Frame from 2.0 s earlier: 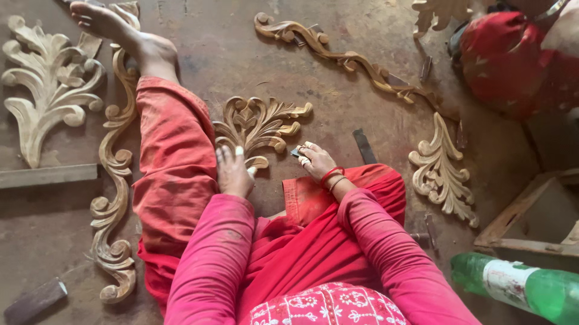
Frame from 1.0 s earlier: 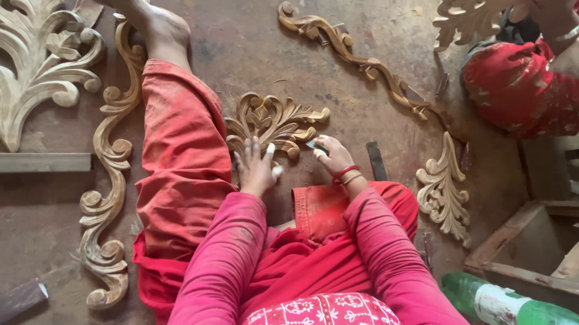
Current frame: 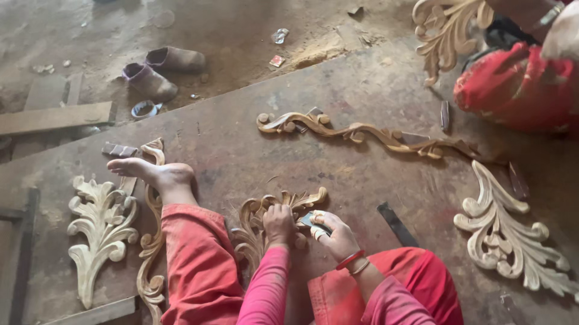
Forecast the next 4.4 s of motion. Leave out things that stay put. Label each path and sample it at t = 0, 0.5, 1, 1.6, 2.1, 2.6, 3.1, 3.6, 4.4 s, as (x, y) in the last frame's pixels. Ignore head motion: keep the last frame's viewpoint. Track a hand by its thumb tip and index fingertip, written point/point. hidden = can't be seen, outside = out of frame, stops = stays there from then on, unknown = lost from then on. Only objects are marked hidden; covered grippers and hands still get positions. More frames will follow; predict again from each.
small folded piece of sandpaper: (308, 219) (327, 200) (384, 169) (374, 198) (355, 203) (301, 241) (284, 202) hidden hidden
left hand: (289, 209)/(288, 210) (319, 213)/(316, 214) (314, 211)/(319, 208) (348, 248)/(344, 239) (304, 255)/(305, 255) (264, 245)/(253, 235) (269, 238)/(253, 222) stops
right hand: (314, 229)/(315, 216) (332, 212)/(335, 201) (387, 215)/(385, 204) (387, 200)/(384, 189) (360, 212)/(359, 200) (305, 246)/(305, 237) (286, 215)/(283, 204) (285, 216)/(277, 202) (282, 230)/(276, 217)

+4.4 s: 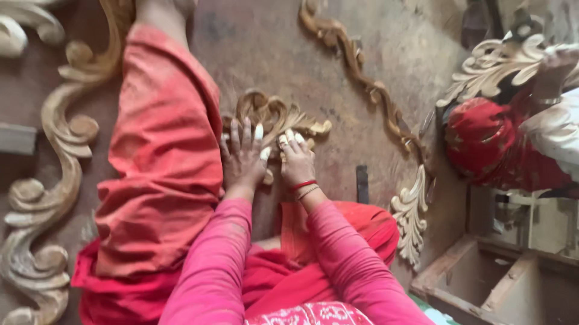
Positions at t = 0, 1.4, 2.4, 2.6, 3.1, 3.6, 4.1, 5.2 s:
small folded piece of sandpaper: hidden (297, 108) (304, 105) (306, 107) (307, 104) (311, 102) hidden (298, 161)
left hand: (269, 150)/(259, 123) (303, 114)/(291, 109) (310, 112)/(301, 107) (311, 111)/(304, 109) (313, 108)/(305, 106) (315, 108)/(307, 107) (311, 118)/(304, 117) (262, 183)/(246, 143)
right hand: (284, 149)/(284, 132) (319, 123)/(329, 107) (318, 125)/(328, 110) (319, 125)/(329, 110) (318, 125)/(328, 111) (319, 127)/(330, 112) (317, 129)/(328, 113) (290, 167)/(302, 151)

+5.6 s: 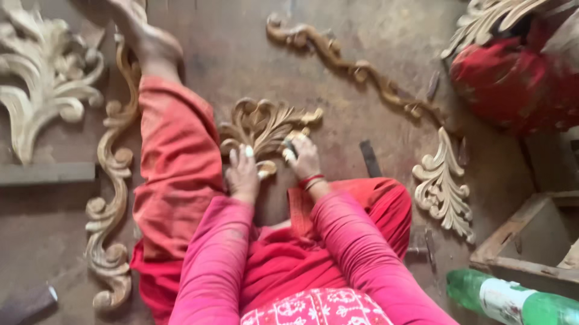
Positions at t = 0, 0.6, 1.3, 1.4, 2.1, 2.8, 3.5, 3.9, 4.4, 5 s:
small folded piece of sandpaper: (289, 146) (298, 132) (286, 144) (286, 149) (290, 150) (297, 140) (303, 125) (300, 122) (289, 106) hidden
left hand: (258, 169)/(248, 147) (284, 174)/(260, 141) (283, 168)/(264, 143) (282, 167)/(264, 142) (276, 163)/(264, 142) (275, 162)/(264, 141) stops
right hand: (285, 155)/(291, 140) (292, 125)/(303, 126) (282, 122)/(293, 125) (282, 124)/(293, 127) (286, 127)/(295, 129) (287, 118)/(299, 118) (299, 108)/(308, 107) (291, 134)/(299, 115) (291, 125)/(288, 109) (289, 133)/(286, 115)

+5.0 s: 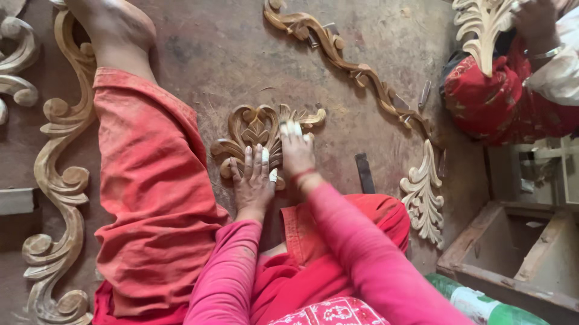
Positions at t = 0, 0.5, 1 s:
right hand: (285, 137)/(284, 117) (284, 131)/(283, 111) (276, 148)/(282, 129)

